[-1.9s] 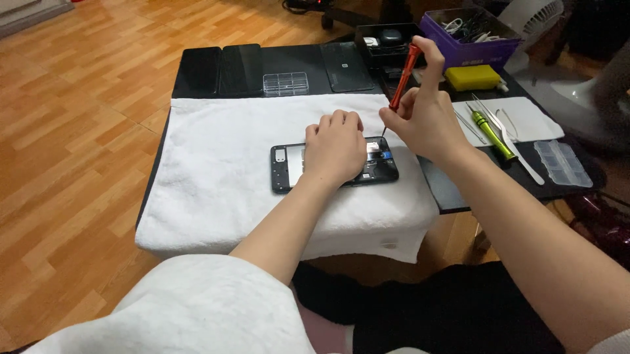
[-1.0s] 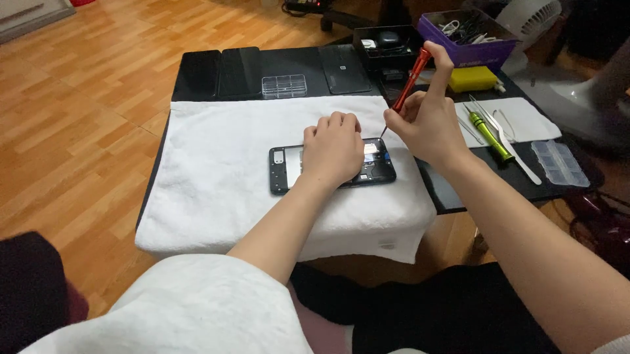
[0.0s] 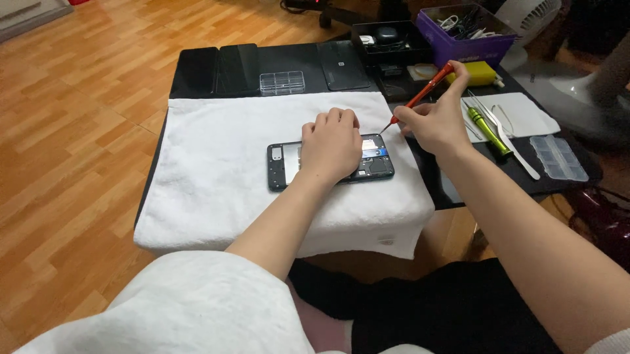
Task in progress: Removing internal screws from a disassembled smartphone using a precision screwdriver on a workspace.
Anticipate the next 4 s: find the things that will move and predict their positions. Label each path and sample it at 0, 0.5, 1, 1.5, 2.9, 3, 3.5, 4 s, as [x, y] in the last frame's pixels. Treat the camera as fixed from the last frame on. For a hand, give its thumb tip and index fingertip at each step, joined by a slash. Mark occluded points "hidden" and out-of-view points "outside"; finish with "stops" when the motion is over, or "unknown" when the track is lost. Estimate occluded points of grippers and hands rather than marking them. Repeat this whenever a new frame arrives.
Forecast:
red precision screwdriver: [421, 94] [420, 93] [419, 94] [419, 93] [392, 80] stops
left hand: [352, 131]/[354, 129] [352, 130]/[353, 129] [353, 130]/[354, 128] [352, 130]/[353, 129] [358, 131]/[353, 130] [362, 132]/[354, 131] [374, 144]/[373, 143] [377, 143]/[371, 143]
right hand: [398, 113]/[442, 67] [397, 114]/[441, 64] [395, 112]/[439, 65] [396, 111]/[441, 64] [382, 112]/[394, 44] [376, 112]/[394, 43] [382, 114]/[395, 46] [377, 114]/[398, 45]

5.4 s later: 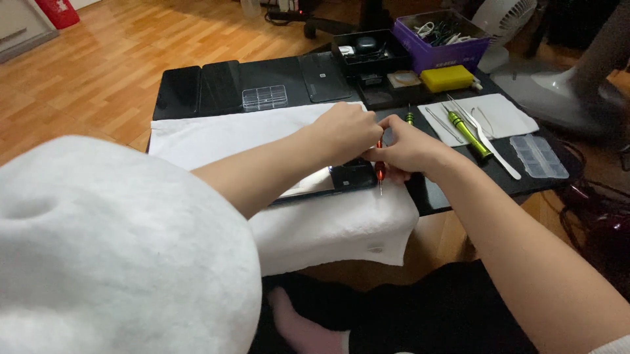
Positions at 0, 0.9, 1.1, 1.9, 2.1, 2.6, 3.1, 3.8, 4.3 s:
left hand: [365, 146]/[363, 141] [362, 141]/[366, 136] [361, 146]/[364, 144] [351, 141]/[357, 141] [351, 146]/[356, 142] [363, 146]/[360, 143] [364, 139]/[359, 141] [358, 144]/[367, 136] [366, 141]/[369, 133]

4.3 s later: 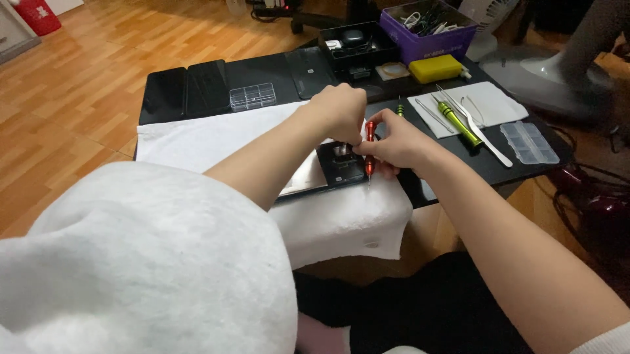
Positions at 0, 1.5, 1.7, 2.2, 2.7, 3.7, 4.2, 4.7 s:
red precision screwdriver: [370, 150] [371, 151] [372, 150] [371, 150] [369, 152] [357, 146] stops
small silver metal cylinder: [466, 74] [466, 74] [466, 74] [466, 74] [466, 74] hidden hidden [465, 51]
left hand: [357, 136]/[359, 129] [349, 136]/[373, 116] [349, 138]/[376, 113] [348, 136]/[372, 115] [349, 139]/[369, 122] [349, 166]/[336, 150] stops
right hand: [358, 152]/[369, 130] [358, 152]/[367, 133] [359, 151]/[368, 134] [360, 152]/[368, 130] [359, 152]/[367, 134] [431, 81]/[439, 65] unknown

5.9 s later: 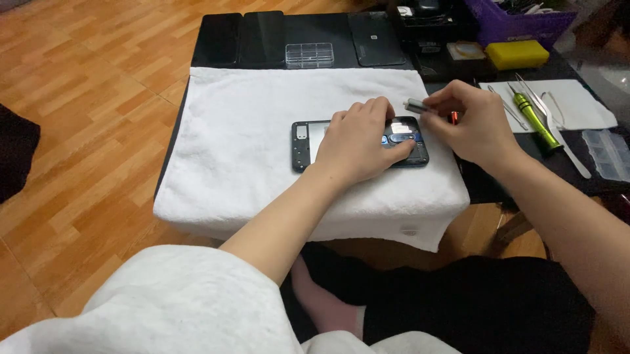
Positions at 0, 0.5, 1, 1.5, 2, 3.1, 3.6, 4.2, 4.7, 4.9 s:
small silver metal cylinder: [417, 106] [415, 114] [418, 112] [421, 100] [419, 102] [446, 95] hidden hidden hidden hidden
left hand: [417, 144]/[390, 122] [415, 144]/[390, 120] [416, 144]/[388, 119] [415, 144]/[389, 120] [414, 145]/[389, 120] [415, 146]/[405, 121] stops
right hand: [424, 119]/[428, 104] [425, 117]/[423, 107] [425, 114]/[425, 105] [428, 102]/[428, 90] [427, 107]/[427, 94] [456, 99]/[454, 95] [417, 121]/[417, 117] [407, 119]/[414, 115] [408, 123]/[411, 121] [407, 120]/[409, 121]

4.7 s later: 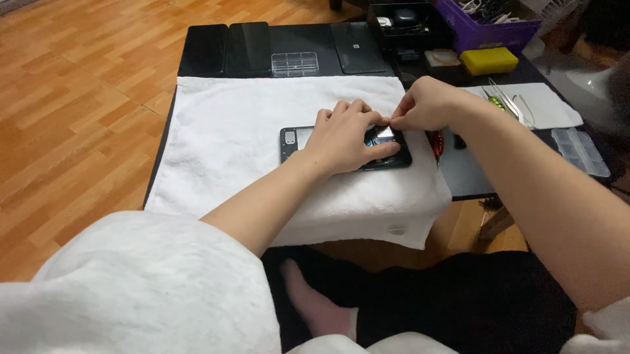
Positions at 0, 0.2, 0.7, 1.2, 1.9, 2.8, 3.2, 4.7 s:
red precision screwdriver: [437, 141] [437, 141] [437, 141] [436, 132] [421, 75] [433, 71] [429, 72] [437, 76]
right hand: [391, 128]/[394, 126] [391, 125]/[393, 126] [395, 120]/[394, 122] [445, 133]/[432, 136] [412, 81]/[416, 77] [412, 73]/[406, 90] [407, 76]/[403, 98] [416, 85]/[428, 86]

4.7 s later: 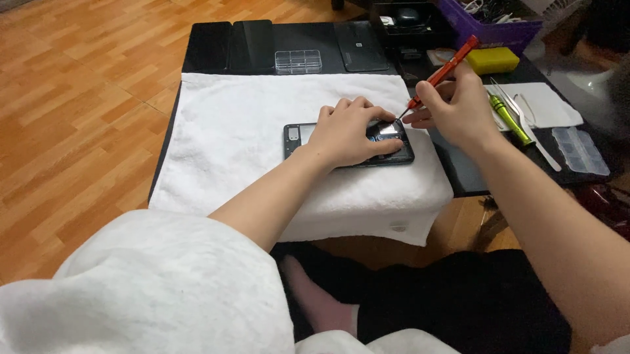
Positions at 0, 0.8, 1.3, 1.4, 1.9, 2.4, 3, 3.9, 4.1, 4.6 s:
red precision screwdriver: [440, 75] [440, 75] [428, 69] [428, 68] [435, 74] [431, 77] [428, 81] [448, 71] [455, 90] [460, 105]
right hand: [418, 84]/[431, 85] [418, 84]/[430, 78] [411, 84]/[421, 83] [410, 82]/[415, 84] [409, 82]/[417, 93] [412, 104]/[409, 108] [403, 88]/[408, 107] [426, 76]/[428, 102] [428, 94]/[423, 106] [435, 99]/[425, 110]

